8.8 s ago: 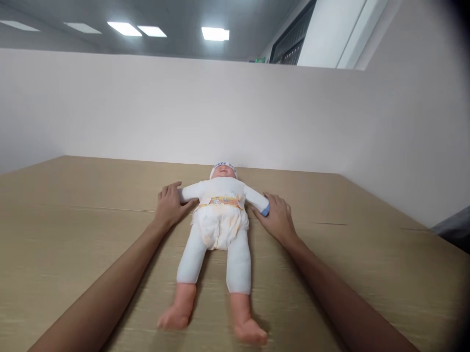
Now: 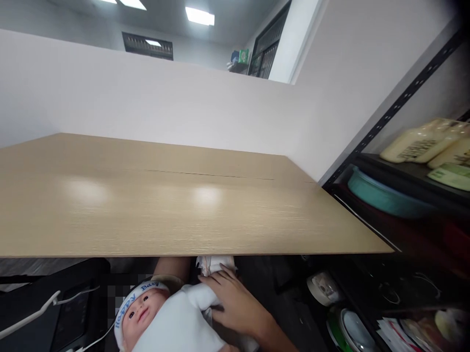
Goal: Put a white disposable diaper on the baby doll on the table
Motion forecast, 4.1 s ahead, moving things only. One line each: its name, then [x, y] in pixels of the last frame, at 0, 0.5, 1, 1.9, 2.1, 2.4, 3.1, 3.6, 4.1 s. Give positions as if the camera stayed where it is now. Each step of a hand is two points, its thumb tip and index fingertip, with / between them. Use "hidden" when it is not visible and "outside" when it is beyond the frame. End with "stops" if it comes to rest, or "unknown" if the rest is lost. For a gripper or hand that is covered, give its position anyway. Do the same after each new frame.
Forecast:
baby doll in white clothes: [184, 325] [181, 326] [196, 317] [208, 215] [207, 202] [205, 185] [205, 174] stops
right hand: [209, 310]/[198, 285] [202, 302]/[200, 294] [245, 267]/[236, 258] [231, 198]/[229, 192] [227, 188]/[225, 183] [222, 176]/[221, 171] [220, 166]/[220, 162] [237, 173]/[238, 167] [240, 174]/[239, 172]

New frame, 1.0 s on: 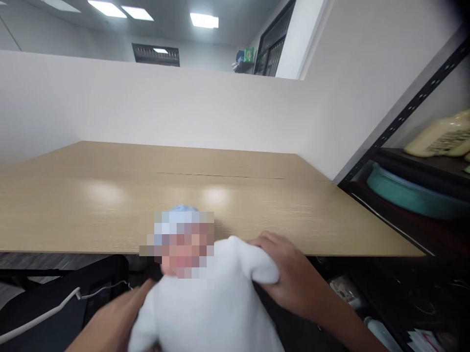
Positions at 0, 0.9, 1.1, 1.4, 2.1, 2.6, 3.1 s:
baby doll in white clothes: [209, 315] [217, 216] [216, 202] [213, 186] [214, 175] stops
left hand: [156, 308]/[158, 285] [191, 198]/[192, 192] [192, 187]/[192, 183] [194, 174]/[193, 170] [195, 165]/[195, 161] [181, 170]/[177, 164] [176, 169]/[175, 169]
right hand: [257, 267]/[248, 258] [240, 199]/[238, 192] [235, 189]/[234, 184] [230, 176]/[229, 172] [228, 167]/[228, 163] [245, 173]/[246, 167] [248, 174]/[248, 172]

